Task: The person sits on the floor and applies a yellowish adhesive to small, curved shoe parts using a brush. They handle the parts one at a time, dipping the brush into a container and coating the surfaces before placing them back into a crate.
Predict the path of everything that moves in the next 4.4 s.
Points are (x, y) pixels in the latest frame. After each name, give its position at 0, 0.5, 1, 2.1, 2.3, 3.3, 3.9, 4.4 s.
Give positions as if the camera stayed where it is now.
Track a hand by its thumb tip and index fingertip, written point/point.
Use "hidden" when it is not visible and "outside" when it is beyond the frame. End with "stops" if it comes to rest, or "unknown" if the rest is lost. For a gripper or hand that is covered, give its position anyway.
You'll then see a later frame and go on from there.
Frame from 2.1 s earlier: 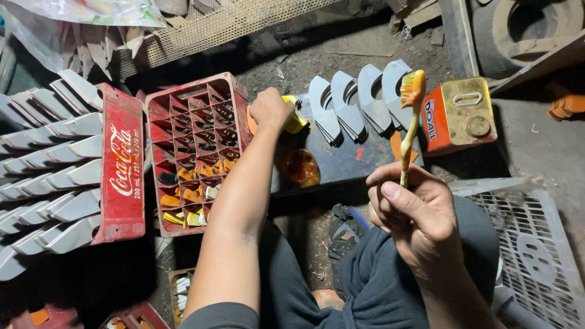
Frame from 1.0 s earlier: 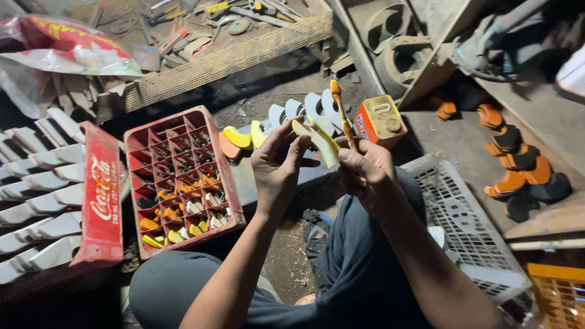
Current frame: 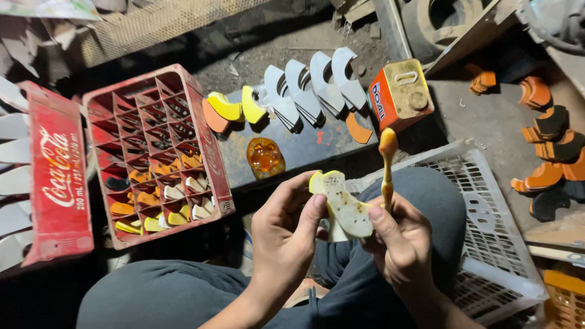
orange and white toothbrush: (387, 183) (376, 163) (319, 185) (269, 121) (270, 117) (300, 98) (447, 77) (456, 76)
speckled yellow-white curved shoe piece: (343, 206) (341, 186) (286, 210) (262, 176) (263, 178) (229, 145) (389, 110) (393, 118)
yellow-white curved shoe piece: (336, 228) (316, 204) hidden hidden hidden (277, 190) stops
left hand: (319, 201)/(318, 180) (305, 188)/(298, 169) (282, 198)/(287, 178) (241, 192)/(243, 168) (251, 198)/(245, 174) (228, 167)/(218, 149) (290, 202)/(280, 191) (284, 190)/(280, 190)
right hand: (375, 212)/(368, 218) (368, 190)/(359, 197) (315, 214)/(308, 214) (270, 149)/(267, 149) (270, 150)/(267, 151) (307, 121)/(306, 123) (410, 104)/(410, 93) (415, 104)/(418, 99)

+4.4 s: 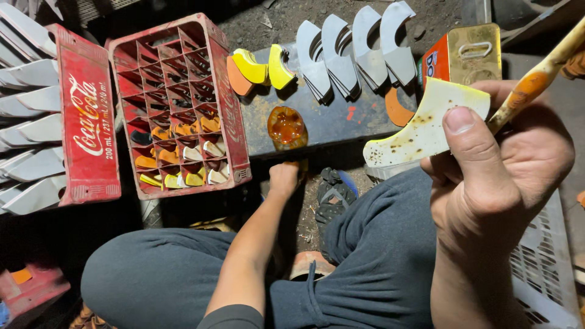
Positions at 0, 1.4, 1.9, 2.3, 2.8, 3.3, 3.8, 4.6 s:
orange and white toothbrush: (532, 84) (278, 126) (272, 148) (286, 160) (382, 149) outside (486, 174) (343, 130)
speckled yellow-white curved shoe piece: (428, 126) (280, 166) (275, 176) (266, 176) (320, 162) (564, 169) (451, 158) (290, 126)
yellow-white curved shoe piece: (296, 165) (271, 165) (268, 181) (258, 181) (312, 179) hidden hidden hidden
left hand: (303, 163)/(300, 162) (258, 146)/(280, 144) (257, 152)/(285, 155) (233, 157)/(267, 167) (280, 185)/(294, 145) (277, 132)/(298, 104) (243, 130)/(253, 107) (304, 150)/(317, 129)
right hand: (461, 115)/(468, 105) (282, 152)/(280, 156) (268, 165)/(278, 149) (284, 167)/(276, 191) (356, 164)/(350, 180) outside (467, 164)/(454, 179) (317, 151)/(304, 173)

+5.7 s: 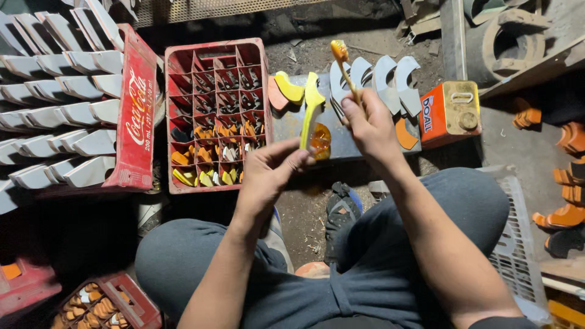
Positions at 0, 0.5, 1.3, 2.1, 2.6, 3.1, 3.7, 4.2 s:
orange and white toothbrush: (352, 87) (333, 143) (328, 137) (328, 142) (338, 127) (348, 118) (372, 102) (389, 82)
speckled yellow-white curved shoe piece: (311, 111) (287, 132) (291, 137) (289, 139) (281, 124) stops
left hand: (302, 155)/(305, 143) (288, 156)/(277, 137) (290, 159)/(282, 143) (289, 160)/(280, 146) (279, 152)/(272, 134) (276, 152)/(268, 134) (279, 154)/(270, 137) (280, 153)/(270, 138)
right hand: (348, 106)/(348, 109) (341, 149)/(344, 145) (336, 145)/(339, 141) (335, 148)/(338, 143) (351, 140)/(350, 136) (362, 134)/(360, 129) (382, 124)/(381, 115) (407, 108)/(407, 94)

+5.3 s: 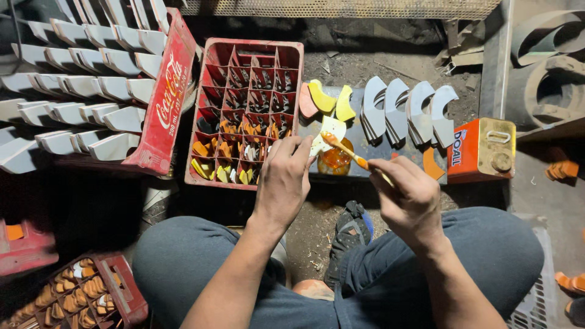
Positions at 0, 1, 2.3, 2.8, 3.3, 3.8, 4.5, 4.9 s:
orange and white toothbrush: (359, 161) (361, 165) (379, 150) (367, 157) (382, 145) (361, 163) (365, 162) (359, 166)
speckled yellow-white curved shoe piece: (328, 135) (327, 136) (332, 144) (332, 145) (338, 145) (324, 138) stops
left hand: (310, 159)/(310, 136) (308, 159)/(292, 110) (309, 162)/(301, 114) (308, 164)/(304, 117) (312, 166)/(309, 120) (304, 161)/(293, 113) stops
right hand: (375, 176)/(374, 162) (379, 175)/(378, 163) (390, 168)/(389, 156) (383, 170)/(385, 157) (390, 163)/(394, 151) (380, 174)/(379, 163) (382, 173)/(382, 162) (378, 174)/(381, 162)

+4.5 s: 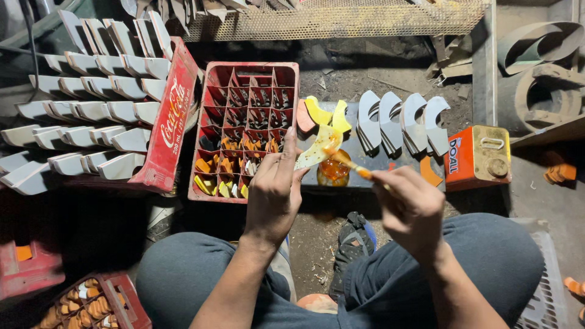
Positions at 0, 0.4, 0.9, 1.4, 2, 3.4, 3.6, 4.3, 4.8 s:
orange and white toothbrush: (362, 171) (356, 175) (372, 157) (371, 160) (366, 168) (347, 175) (369, 157) (370, 156) (357, 166)
left hand: (300, 172)/(290, 127) (300, 172)/(291, 127) (304, 175)/(296, 129) (305, 176)/(298, 131) (304, 174)/(298, 130) (311, 166)/(322, 159) (310, 167)/(318, 159) (305, 165)/(314, 154) (305, 165)/(314, 155)
right hand: (379, 181)/(378, 170) (375, 182)/(377, 171) (382, 173)/(384, 165) (382, 176)/(384, 168) (381, 179)/(381, 173) (363, 188)/(362, 181) (380, 174)/(380, 168) (380, 174)/(383, 168) (372, 179)/(372, 172)

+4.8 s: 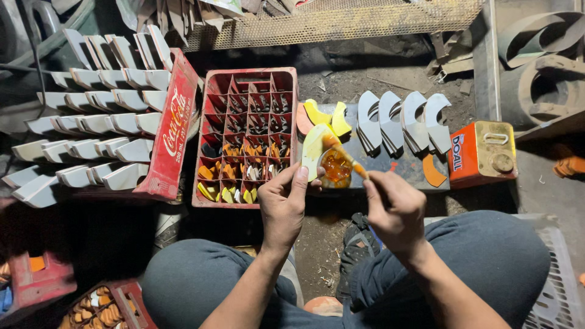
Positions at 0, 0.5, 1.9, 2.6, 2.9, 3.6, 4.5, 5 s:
orange and white toothbrush: (356, 167) (366, 157) (358, 165) (413, 130) (427, 133) (380, 163) (365, 166) (337, 186)
yellow-white curved shoe piece: hidden hidden hidden hidden (325, 150) (327, 167) (309, 179) (303, 171)
left hand: (304, 169)/(313, 157) (310, 171)/(319, 162) (303, 169)/(313, 159) (306, 170)/(311, 159) (312, 174)/(307, 157) (343, 193)/(337, 162) (307, 199)/(295, 182) (305, 189)/(292, 171)
right hand: (372, 180)/(371, 172) (375, 174)/(378, 167) (370, 178)/(372, 173) (425, 152)/(428, 149) (431, 157)/(429, 157) (353, 184)/(350, 189) (368, 183)/(367, 185) (350, 192)/(357, 202)

